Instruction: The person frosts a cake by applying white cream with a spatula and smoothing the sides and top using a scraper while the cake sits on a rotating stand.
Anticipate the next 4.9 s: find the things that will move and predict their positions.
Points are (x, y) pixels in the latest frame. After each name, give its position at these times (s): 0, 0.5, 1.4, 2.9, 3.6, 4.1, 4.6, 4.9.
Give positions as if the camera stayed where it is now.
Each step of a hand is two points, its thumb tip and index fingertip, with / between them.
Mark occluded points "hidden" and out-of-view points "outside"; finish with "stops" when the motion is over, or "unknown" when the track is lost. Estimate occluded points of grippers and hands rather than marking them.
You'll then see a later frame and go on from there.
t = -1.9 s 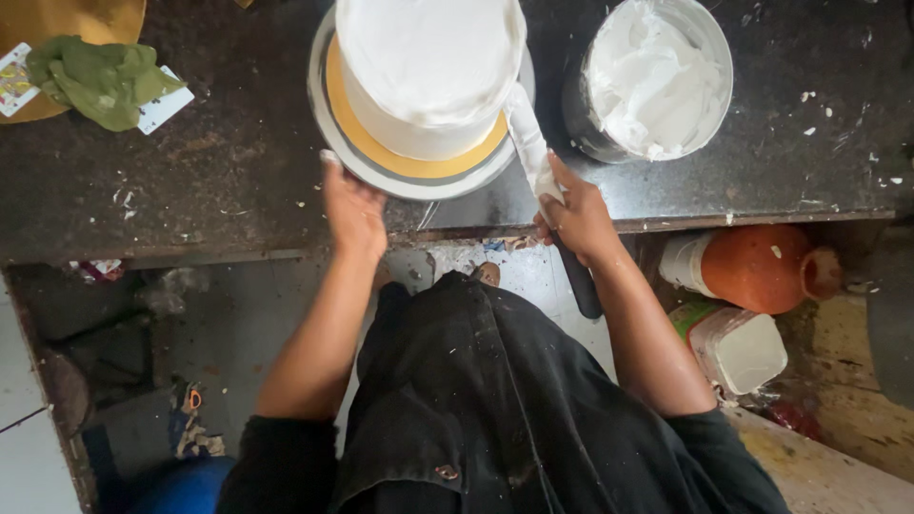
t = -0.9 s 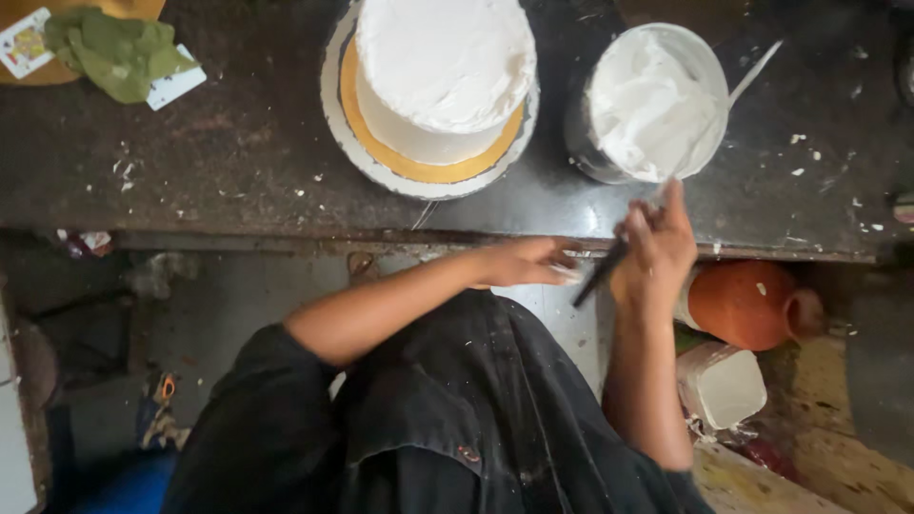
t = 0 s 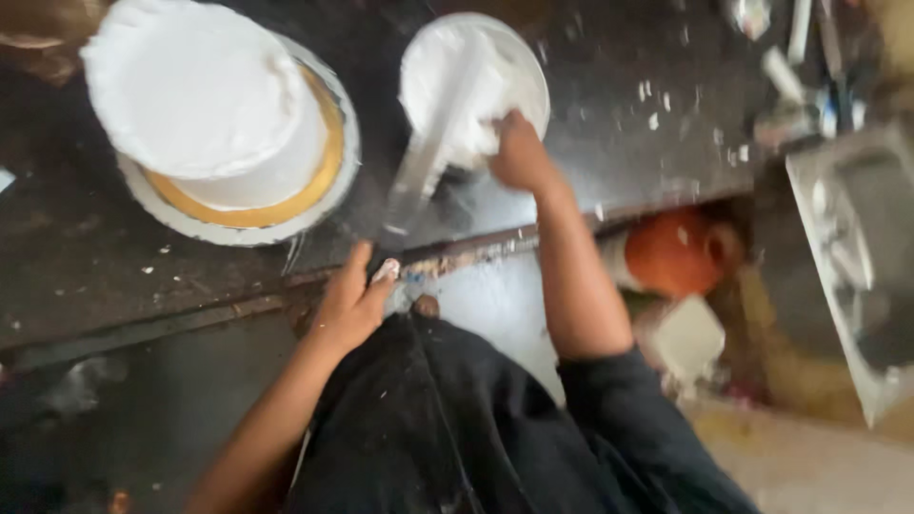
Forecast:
long metal spatula with black handle: (426, 157) (432, 121) (417, 188) (66, 176) (82, 66) (76, 71) (78, 54) (71, 55)
white frosted cake on rotating stand: (221, 121) (221, 121) (221, 121) (302, 113) (286, 103) (287, 110) (290, 116) (294, 120)
left hand: (396, 266)/(384, 248) (403, 233)/(386, 211) (361, 276)/(350, 261) (283, 245)/(302, 229) (245, 227)/(264, 211) (126, 215)/(224, 178) (202, 229)/(254, 208) (195, 233)/(262, 212)
right hand: (492, 138)/(492, 110) (451, 156)/(427, 122) (503, 41)/(507, 6) (75, 151)/(55, 152) (131, 166)/(124, 161) (114, 171)/(105, 165) (125, 161)/(118, 158) (111, 162)/(105, 159)

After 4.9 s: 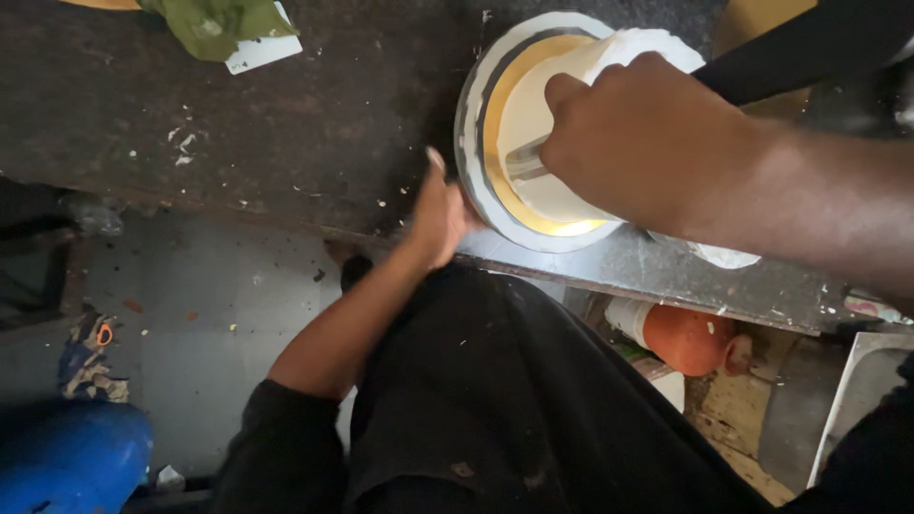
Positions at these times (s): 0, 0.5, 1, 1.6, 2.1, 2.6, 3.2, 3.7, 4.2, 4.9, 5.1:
long metal spatula with black handle: (714, 83) (717, 89) (738, 41) (605, 10) (746, 47) (730, 106) (700, 126) (699, 119) (705, 119) (694, 68) (690, 53)
white frosted cake on rotating stand: (566, 114) (566, 115) (561, 145) (583, 135) (568, 145) (566, 135) (571, 115) (569, 108) (569, 114) (557, 164) (551, 165)
left hand: (436, 163)/(485, 173) (403, 134)/(476, 148) (417, 135)/(475, 146) (468, 175)/(509, 206) (456, 168)/(500, 190) (451, 159)/(492, 170) (436, 141)/(483, 156) (374, 129)/(470, 129) (396, 135)/(478, 158) (417, 151)/(485, 178) (419, 147)/(482, 176)
right hand: (628, 162)/(608, 148) (636, 168)/(616, 150) (657, 129)/(630, 83) (667, 22)/(675, 16) (637, 141)/(626, 133) (659, 185)/(605, 137) (618, 199)/(598, 184) (623, 198)/(611, 191) (617, 204)/(598, 199) (600, 160)/(565, 141) (615, 175)/(549, 156)

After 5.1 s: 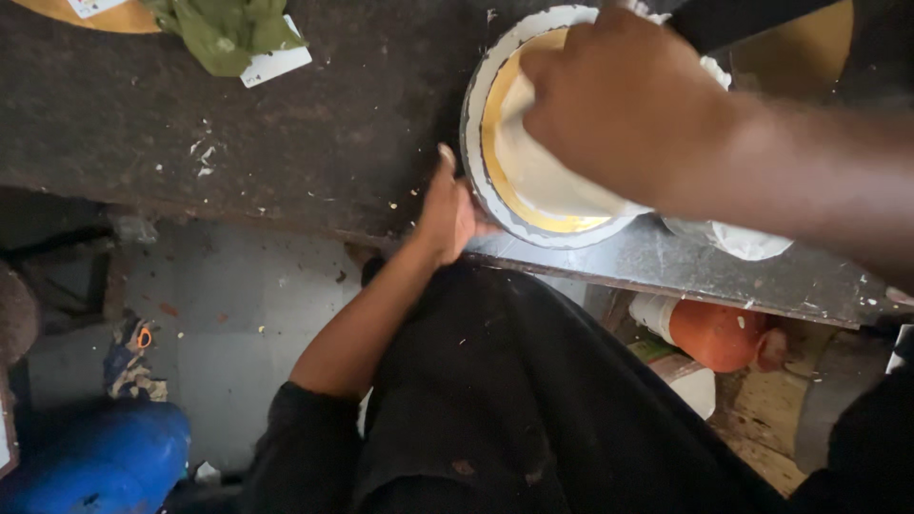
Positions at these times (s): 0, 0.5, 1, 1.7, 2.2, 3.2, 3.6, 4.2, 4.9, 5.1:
long metal spatula with black handle: (700, 26) (700, 75) (712, 63) (718, 99) (711, 98) (623, 207) (853, 191) (716, 242) (730, 220) (708, 210)
white frosted cake on rotating stand: (564, 154) (575, 102) (567, 157) (584, 90) (587, 97) (595, 110) (644, 210) stops
left hand: (430, 145)/(496, 170) (433, 145)/(503, 167) (455, 163)/(511, 185) (411, 140)/(493, 146) (442, 159)/(501, 168) (456, 123)/(488, 133) (635, 301)/(639, 229) (611, 299)/(593, 300) (636, 286)/(609, 276) (635, 276)/(613, 286)
right hand: (625, 161)/(555, 146) (608, 177)/(587, 163) (612, 140)/(594, 118) (619, 200)/(600, 192) (627, 197)/(603, 190) (669, 187)/(684, 180) (784, 219)/(806, 204) (747, 246)/(755, 214) (762, 315)/(710, 233) (735, 302)/(705, 247)

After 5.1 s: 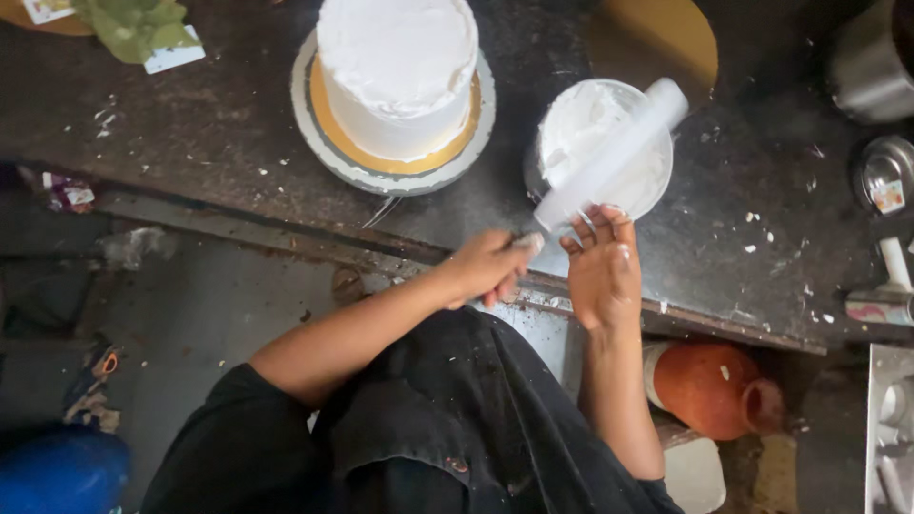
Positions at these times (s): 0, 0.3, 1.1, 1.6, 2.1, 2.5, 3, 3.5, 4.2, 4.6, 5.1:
long metal spatula with black handle: (600, 171) (618, 171) (633, 152) (590, 202) (528, 157) (673, 222) (599, 189) (611, 132) (507, 150) (575, 280) (597, 157)
white frosted cake on rotating stand: (396, 83) (396, 83) (396, 83) (446, 81) (472, 101) (463, 83) (463, 83) (467, 100) (480, 92) (480, 92) (458, 104)
left hand: (535, 241)/(522, 258) (547, 241)/(527, 278) (509, 264)/(502, 233) (395, 207)/(400, 209) (405, 201)/(410, 196) (533, 246)/(532, 247) (501, 248)/(488, 246) (390, 189)/(401, 191) (428, 236)/(438, 229) (514, 289)/(507, 275) (448, 231)/(451, 223)
right hand: (623, 254)/(603, 211) (577, 233)/(573, 228) (555, 217)/(588, 178) (580, 263)/(599, 233) (528, 217)/(536, 188) (610, 222)/(610, 212) (575, 248)/(588, 218) (603, 182)/(617, 177) (525, 194)/(514, 177) (737, 241)/(742, 228) (574, 213)/(593, 205)

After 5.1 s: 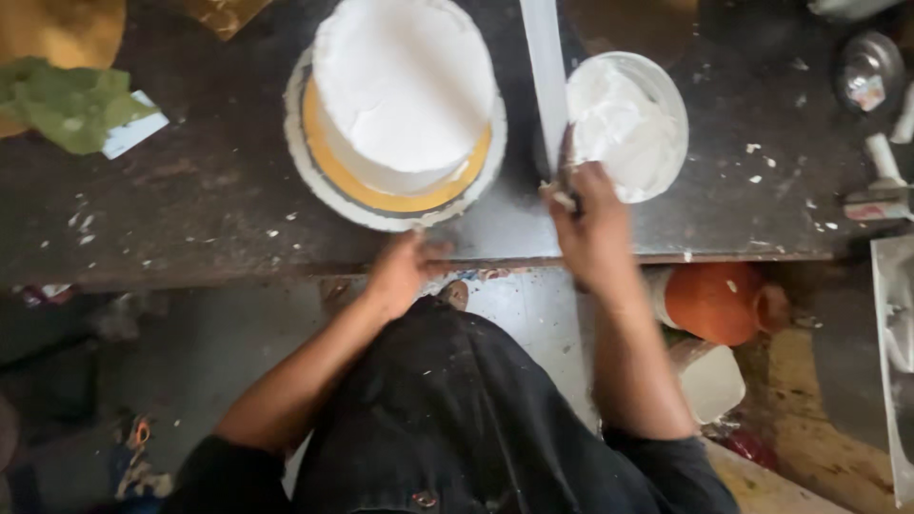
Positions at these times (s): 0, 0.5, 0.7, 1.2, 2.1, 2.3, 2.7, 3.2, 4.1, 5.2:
long metal spatula with black handle: (554, 128) (532, 118) (514, 131) (609, 231) (552, 154) (551, 167) (483, 157) (638, 253) (561, 162) (627, 262)
white frosted cake on rotating stand: (398, 109) (405, 106) (421, 104) (394, 115) (397, 115) (414, 113) (428, 116) (406, 113) (406, 104) (389, 123)
left hand: (430, 238)/(431, 229) (350, 206)/(349, 196) (361, 203)/(360, 188) (519, 282)/(514, 277) (299, 188)/(284, 179) (358, 226)/(355, 218) (371, 226)/(378, 215) (539, 290)/(515, 267) (362, 209)/(360, 200) (499, 286)/(483, 271)
right hand: (547, 193)/(565, 179) (541, 164)/(546, 150) (530, 176)/(534, 160) (631, 208)/(654, 190) (555, 222)/(568, 210) (558, 228)/(570, 218) (502, 217)/(504, 184) (656, 197)/(655, 183) (563, 214)/(577, 206) (675, 180)/(685, 157)

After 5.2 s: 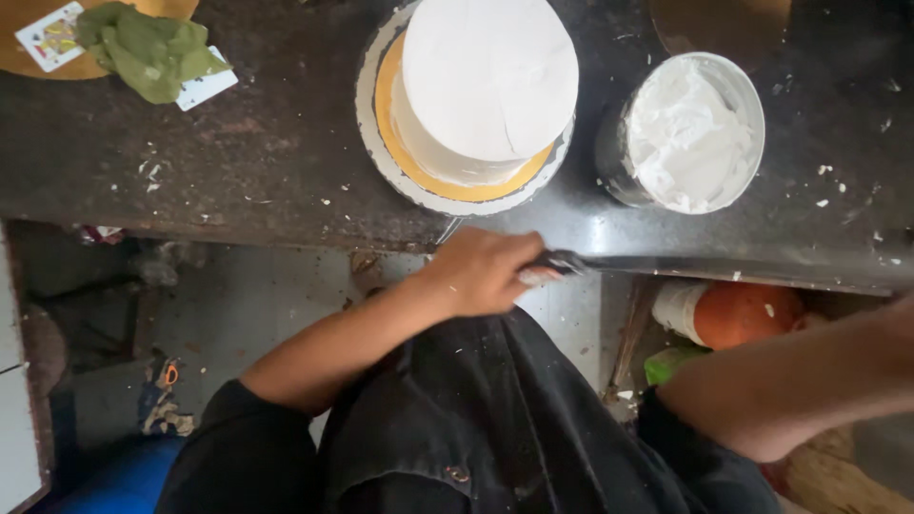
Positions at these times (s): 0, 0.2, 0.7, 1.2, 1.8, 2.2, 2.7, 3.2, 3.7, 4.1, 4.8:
long metal spatula with black handle: (685, 267) (602, 158) (640, 150) (593, 140) (694, 251) (623, 132) (622, 152) (535, 166) (679, 278) (639, 143) (584, 162)
white frosted cake on rotating stand: (474, 97) (474, 97) (479, 98) (485, 103) (475, 99) (475, 99) (475, 98) (499, 110) (461, 99) (461, 99) (482, 109)
left hand: (549, 276)/(533, 259) (503, 250)/(490, 248) (383, 166)/(384, 153) (418, 203)/(401, 177) (573, 298)/(553, 284) (528, 238)/(506, 242) (403, 192)/(389, 171) (434, 218)/(406, 185) (565, 289)/(546, 267) (545, 274)/(537, 267) (428, 214)/(421, 198)
right hand: (748, 188)/(762, 165) (652, 200)/(662, 172) (633, 200)/(646, 197) (590, 186)/(603, 176) (657, 204)/(662, 186) (605, 241)/(610, 202) (611, 225)/(627, 202) (568, 237)/(579, 227) (745, 204)/(749, 189) (573, 239)/(578, 204) (582, 212)/(601, 204)

